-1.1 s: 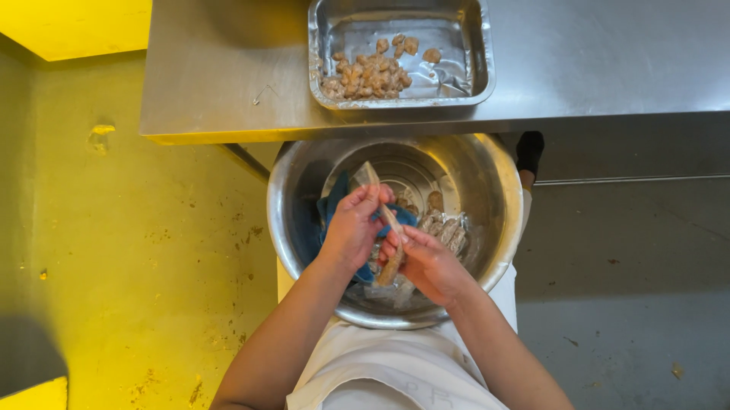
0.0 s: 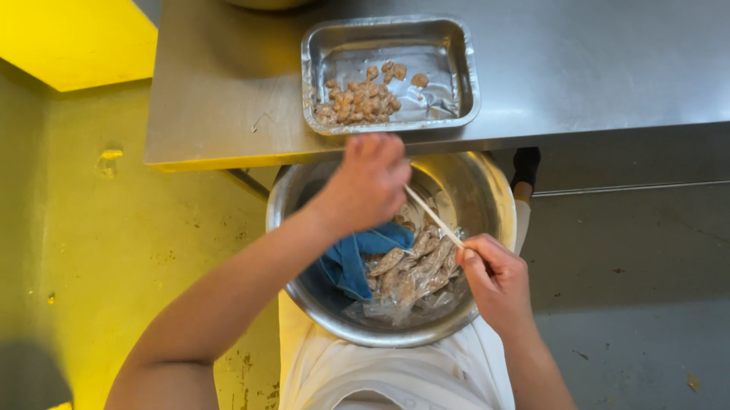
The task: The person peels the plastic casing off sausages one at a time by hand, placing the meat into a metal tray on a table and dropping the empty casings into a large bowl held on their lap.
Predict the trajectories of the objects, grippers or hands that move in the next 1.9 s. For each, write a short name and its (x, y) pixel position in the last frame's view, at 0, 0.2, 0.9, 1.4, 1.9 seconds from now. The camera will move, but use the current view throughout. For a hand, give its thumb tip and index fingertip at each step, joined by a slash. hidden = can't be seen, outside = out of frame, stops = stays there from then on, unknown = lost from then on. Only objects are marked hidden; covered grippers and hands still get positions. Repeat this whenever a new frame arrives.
sausage in clear plastic casing: (455, 239) (459, 236) (386, 268) (399, 261) (394, 266)
left hand: (397, 190)/(395, 177) (334, 121)/(361, 101) (376, 232)/(384, 241) (396, 278)/(396, 269) (389, 273)/(387, 274)
right hand: (464, 247)/(456, 264) (467, 249)/(457, 264) (396, 243)/(389, 245) (402, 270)/(398, 270) (399, 274)/(401, 272)

